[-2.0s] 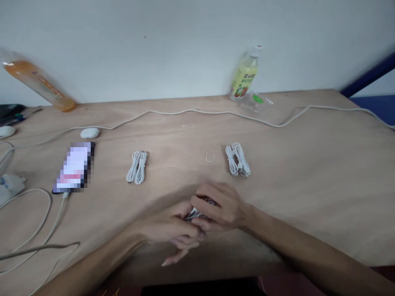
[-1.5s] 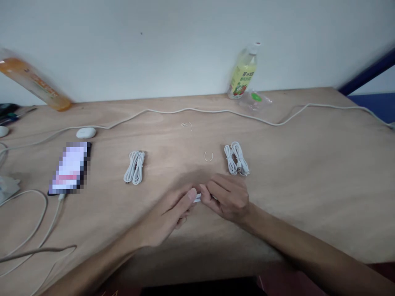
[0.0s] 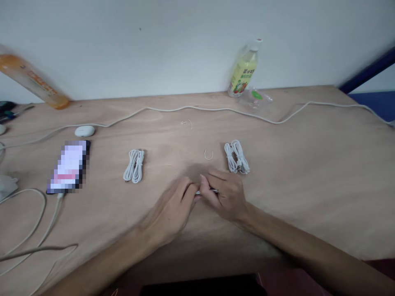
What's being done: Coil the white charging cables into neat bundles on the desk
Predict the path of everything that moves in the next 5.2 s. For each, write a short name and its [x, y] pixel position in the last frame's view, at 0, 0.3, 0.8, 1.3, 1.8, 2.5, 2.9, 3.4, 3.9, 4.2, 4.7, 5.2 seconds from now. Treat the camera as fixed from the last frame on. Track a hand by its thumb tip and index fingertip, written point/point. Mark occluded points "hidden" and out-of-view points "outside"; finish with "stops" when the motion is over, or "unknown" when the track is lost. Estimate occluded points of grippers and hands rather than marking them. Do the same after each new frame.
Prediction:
left hand: [196, 195]/[199, 196] [200, 195]/[197, 197] [201, 192]/[203, 212] [198, 195]/[198, 195] [199, 193]/[194, 184] [197, 193]/[197, 204] [197, 192]/[199, 195] [200, 190]/[193, 188] [193, 189]/[197, 185] [197, 190]/[194, 193] [198, 197]/[200, 207] [198, 191]/[194, 198]
right hand: [202, 176]/[208, 197] [199, 174]/[214, 195] [195, 186]/[205, 196] [199, 175]/[204, 197] [196, 173]/[209, 197] [196, 183]/[203, 192] [197, 174]/[205, 194] [195, 173]/[210, 190] [196, 172]/[210, 192] [196, 173]/[207, 195] [195, 183]/[203, 198] [198, 173]/[210, 196]

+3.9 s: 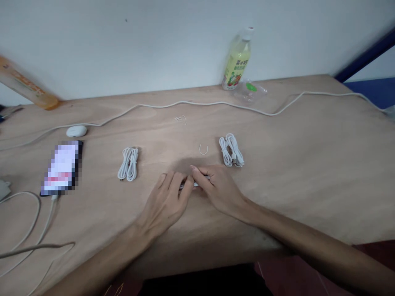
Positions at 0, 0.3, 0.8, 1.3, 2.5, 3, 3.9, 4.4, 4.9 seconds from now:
white charging cable: [194, 185] [194, 186] [191, 189] [194, 187] [193, 182] [177, 163] [176, 163] [182, 167] [184, 168]
white twist tie: [204, 151] [204, 151] [204, 151] [204, 151] [204, 151] [201, 151] [181, 174] [179, 170] [180, 170]
left hand: [187, 184]/[192, 180] [192, 185]/[189, 189] [192, 192]/[195, 201] [192, 186]/[190, 194] [192, 187]/[189, 191] [174, 171]/[173, 185] [175, 168]/[176, 183] [182, 174]/[193, 180] [182, 174]/[195, 180]
right hand: [190, 167]/[205, 187] [189, 168]/[202, 190] [189, 178]/[198, 193] [191, 169]/[204, 191] [189, 164]/[197, 185] [205, 154]/[201, 156] [188, 176]/[183, 178] stops

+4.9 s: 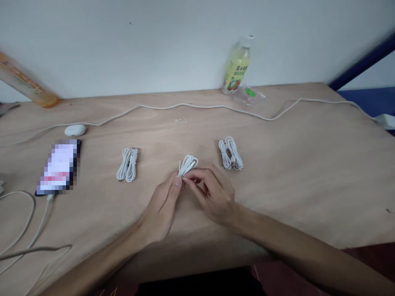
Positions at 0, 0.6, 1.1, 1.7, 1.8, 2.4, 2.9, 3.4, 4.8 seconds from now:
white charging cable: [184, 170] [184, 171] [178, 171] [182, 174] [182, 174] [181, 174] [184, 184] [183, 174] [184, 173]
white twist tie: [181, 172] [180, 176] [180, 177] [184, 179] [185, 179] [185, 177] [183, 179] [186, 173] [187, 176]
left hand: [183, 176]/[195, 183] [182, 171]/[186, 191] [169, 160]/[166, 193] [185, 173]/[168, 198] [187, 175]/[168, 199] [186, 173]/[168, 196] [183, 175]/[177, 188] [183, 172]/[176, 151] [179, 193]/[200, 192]
right hand: [187, 178]/[182, 180] [186, 181]/[179, 182] [183, 176]/[182, 177] [182, 180]/[187, 181] [184, 179]/[187, 182] [187, 176]/[184, 178] [182, 177]/[185, 182] [188, 171]/[189, 177] [186, 169]/[191, 180]

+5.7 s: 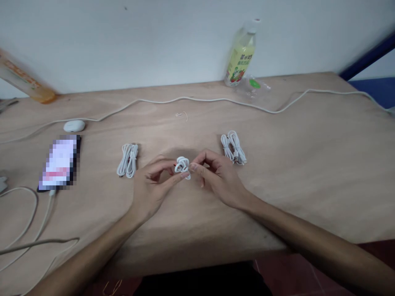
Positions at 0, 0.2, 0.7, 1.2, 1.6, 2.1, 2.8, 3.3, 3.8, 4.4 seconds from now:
left hand: [188, 174]/[186, 168] [181, 171]/[189, 167] [185, 170]/[186, 167] [182, 165]/[182, 168] [183, 165]/[182, 168] [184, 169]/[186, 166] [187, 167]/[186, 170] [185, 168]/[186, 169] [190, 172]/[189, 171] [189, 174]/[189, 171]
right hand: [186, 164]/[193, 172] [185, 165]/[192, 174] [188, 162]/[194, 172] [191, 163]/[190, 165] [194, 162]/[187, 166] [191, 162]/[186, 166] [190, 161]/[188, 168] [191, 163]/[191, 168] [191, 162]/[197, 172] [190, 161]/[195, 171]

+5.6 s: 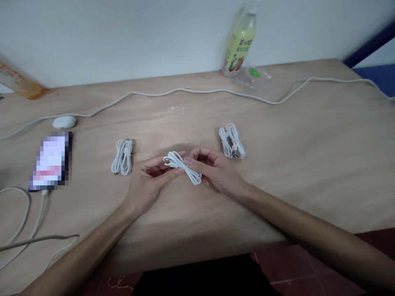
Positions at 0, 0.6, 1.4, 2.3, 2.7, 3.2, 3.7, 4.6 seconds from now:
white charging cable: [184, 167] [180, 161] [179, 158] [177, 162] [175, 159] [179, 166] [181, 167] [184, 164]
white twist tie: [186, 166] [182, 160] [180, 159] [179, 162] [177, 162] [178, 165] [180, 165] hidden
left hand: [188, 169]/[185, 157] [180, 161]/[177, 149] [177, 159]/[176, 142] [177, 159]/[173, 138] [174, 156]/[174, 139] [175, 157]/[174, 144] [177, 160]/[176, 141] [177, 157]/[178, 146]
right hand: [182, 160]/[189, 167] [183, 160]/[184, 164] [179, 167]/[184, 168] [180, 165]/[176, 169] [176, 174]/[174, 171] [182, 174]/[184, 174] [178, 167]/[177, 169] [179, 170]/[182, 170]

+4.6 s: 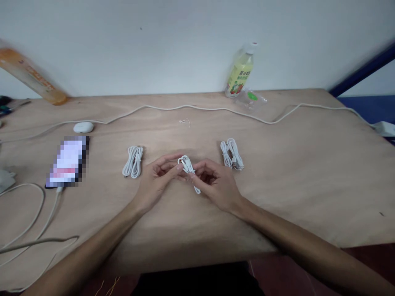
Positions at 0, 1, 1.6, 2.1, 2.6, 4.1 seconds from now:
white charging cable: [189, 172] [188, 179] [199, 166] [215, 154] [218, 154] [217, 151]
left hand: [185, 165]/[184, 155] [192, 171]/[190, 163] [187, 168]/[188, 162] [186, 167]/[187, 163] [185, 166]/[187, 163] [136, 164]/[131, 162]
right hand: [185, 176]/[187, 177] [184, 182]/[193, 184] [198, 166]/[200, 172] [217, 151]/[218, 157] [221, 152]/[220, 151] [206, 160]/[202, 165]

